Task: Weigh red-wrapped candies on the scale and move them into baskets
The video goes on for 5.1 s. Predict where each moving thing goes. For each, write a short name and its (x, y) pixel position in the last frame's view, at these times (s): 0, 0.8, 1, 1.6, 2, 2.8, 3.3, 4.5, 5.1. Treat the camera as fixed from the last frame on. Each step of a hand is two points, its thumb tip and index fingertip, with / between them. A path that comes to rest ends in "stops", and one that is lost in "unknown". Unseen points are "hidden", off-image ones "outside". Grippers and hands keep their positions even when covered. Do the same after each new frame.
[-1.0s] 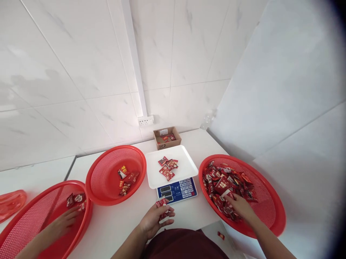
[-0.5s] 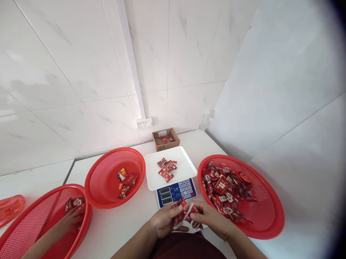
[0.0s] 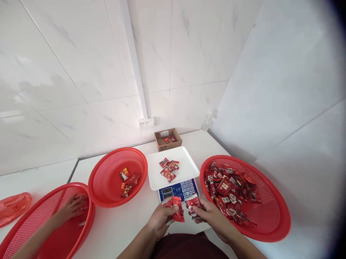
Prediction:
handful of red-wrapped candies: (174, 208) (175, 209) (180, 210) (175, 210) (174, 208) (175, 207) (177, 206) (182, 208) (216, 203)
red and white candy packet: (193, 207) (188, 206) (185, 209) (180, 211) (179, 209) (179, 208) (180, 205) hidden hidden
left hand: (180, 205)/(179, 201) (182, 203)/(184, 199) (184, 207)/(183, 205) (177, 199)/(177, 200) (177, 198)/(177, 199) (177, 196)/(178, 198) (178, 195)/(178, 198) (184, 203)/(183, 199) (102, 195)/(89, 196)
right hand: (191, 205)/(188, 205) (186, 207)/(184, 200) (182, 216)/(179, 198) (216, 202)/(213, 193) (212, 188)/(209, 177) (221, 185)/(217, 177) (224, 187)/(222, 187) (180, 210)/(174, 195) (210, 194)/(212, 191)

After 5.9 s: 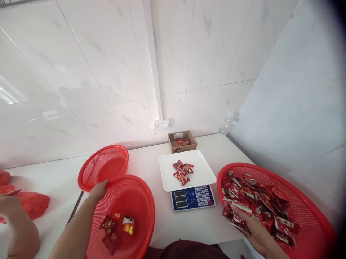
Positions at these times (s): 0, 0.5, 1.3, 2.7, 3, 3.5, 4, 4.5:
red plastic mesh basket: (122, 218) (78, 203) stops
red plastic mesh basket: (104, 167) (121, 166) (134, 163) stops
handful of red-wrapped candies: (236, 217) (235, 215) (236, 214) (234, 211) (234, 212) (234, 211) (235, 212) (209, 205)
bunch of small red candy packets: (182, 173) (182, 173) (182, 173) (165, 162) (149, 162) (142, 173) stops
left hand: (106, 189)/(109, 181) (109, 182)/(114, 178) (161, 176)/(162, 170) (168, 166)/(173, 163) (159, 163)/(160, 158) (191, 173)/(195, 172) (153, 162)/(153, 157) (203, 196)/(204, 195)
right hand: (230, 206)/(232, 202) (229, 205)/(231, 202) (228, 204)/(229, 198) (230, 202)/(229, 198) (230, 202)/(229, 197) (230, 202)/(228, 198) (229, 207)/(227, 198) (204, 194)/(200, 191)

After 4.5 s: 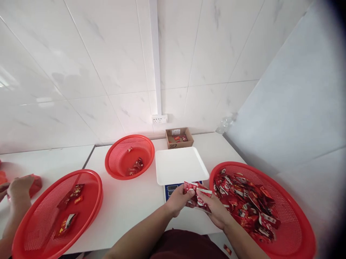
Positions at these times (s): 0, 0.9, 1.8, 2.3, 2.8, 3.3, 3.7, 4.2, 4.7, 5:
red and white candy packet: (191, 190) (171, 167) stops
red and yellow candy packet: hidden hidden hidden hidden hidden (214, 200) (196, 201) (181, 161) stops
handful of small red candies: hidden hidden hidden hidden hidden (230, 206) (214, 216) (225, 222) (191, 213) (190, 214)
left hand: (195, 191)/(196, 190) (195, 192)/(199, 196) (185, 193)/(187, 195) (186, 190)/(187, 193) (187, 192)/(188, 194) (201, 202)/(201, 200) (196, 196)/(197, 199) (187, 187)/(187, 181) (192, 196)/(201, 210) (192, 199)/(199, 208)
right hand: (196, 189)/(192, 186) (195, 200)/(193, 194) (233, 192)/(231, 191) (229, 192)/(230, 183) (245, 188)/(242, 185) (224, 190)/(217, 186) (204, 196)/(201, 195) (217, 202)/(214, 201) (186, 211)/(184, 196) (189, 215)/(188, 196)

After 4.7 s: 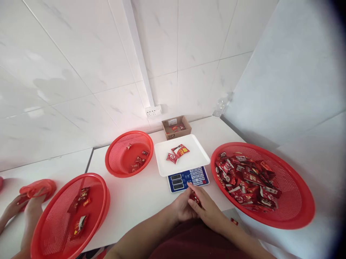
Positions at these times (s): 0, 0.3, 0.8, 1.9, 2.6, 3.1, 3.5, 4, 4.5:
handful of small red candies: (195, 199) (194, 201) (186, 196) (187, 192) (177, 199) (177, 197) (181, 197) stops
left hand: (194, 183)/(204, 195) (195, 186)/(203, 193) (188, 187)/(189, 189) (190, 183)/(189, 184) (178, 188)/(179, 190) (178, 187)/(180, 187) (182, 186)/(183, 185) stops
right hand: (190, 199)/(187, 184) (194, 202)/(190, 184) (243, 177)/(245, 169) (251, 171)/(245, 169) (192, 166)/(187, 159) (226, 167)/(226, 159) (239, 173)/(238, 169) (237, 168)/(237, 162) (226, 165)/(226, 168)

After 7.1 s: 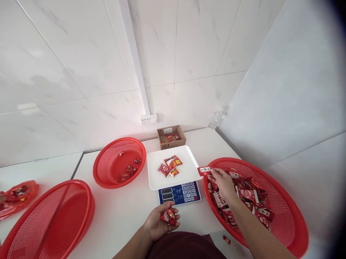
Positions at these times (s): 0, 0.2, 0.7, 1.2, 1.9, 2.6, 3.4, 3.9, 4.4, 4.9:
red plastic mesh basket: (48, 222) (48, 222) (48, 222) (48, 222) (48, 222) (48, 222) (113, 167) stops
red plastic mesh basket: (119, 163) (119, 163) (119, 163) (119, 163) (119, 163) (100, 178) (33, 230) stops
red and white candy packet: (164, 170) (164, 170) (164, 170) (164, 170) (164, 170) (164, 170) (164, 170) (164, 170) (166, 167) (123, 166)
handful of small red candies: (169, 217) (167, 216) (149, 213) (164, 221) (213, 217) (224, 212) hidden hidden hidden hidden
red candy packet with white label: (204, 170) (183, 168) stops
left hand: (170, 203)/(172, 203) (168, 204)/(171, 204) (150, 203)/(153, 201) (164, 204)/(170, 208) (145, 189)/(142, 182) unknown
right hand: (211, 169)/(210, 169) (195, 170)/(194, 166) (208, 202)/(209, 189) (175, 226)/(173, 200) (210, 201)/(209, 198) (224, 199)/(221, 196) stops

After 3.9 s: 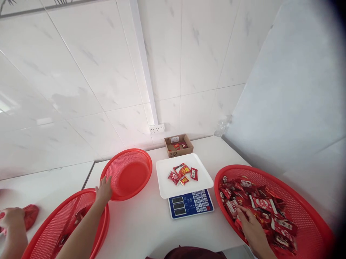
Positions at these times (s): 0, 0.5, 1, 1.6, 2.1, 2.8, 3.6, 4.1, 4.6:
red and white candy packet: (174, 177) (175, 175) (133, 174) (133, 178) stops
red and yellow candy packet: (182, 170) (182, 170) (182, 170) (182, 170) (182, 170) (181, 166) (133, 171) stops
handful of small red candies: hidden hidden hidden hidden hidden hidden hidden (209, 227) (215, 233)
small orange-red candy packet: (184, 181) (184, 181) (184, 181) hidden hidden hidden (127, 194) (121, 191) (121, 191)
red candy packet with white label: (194, 173) (194, 173) (194, 173) (194, 173) (197, 172) hidden hidden (126, 195) (126, 195)
red candy packet: hidden hidden hidden hidden hidden hidden hidden (204, 219) (191, 196)
left hand: (110, 187)/(114, 175) (179, 182)/(177, 171) (149, 170)/(148, 165) (189, 179)/(190, 172) (196, 178)/(199, 172) (179, 169)/(181, 164) (129, 177)/(126, 174) (206, 227)/(204, 218) (192, 193)/(188, 192)
right hand: (237, 207)/(235, 207) (238, 208)/(235, 207) (236, 208)/(234, 207) (235, 207)/(235, 207) (236, 208)/(235, 208) (235, 206)/(235, 209) (236, 208)/(236, 209) (207, 209)/(204, 201) (210, 208)/(206, 202)

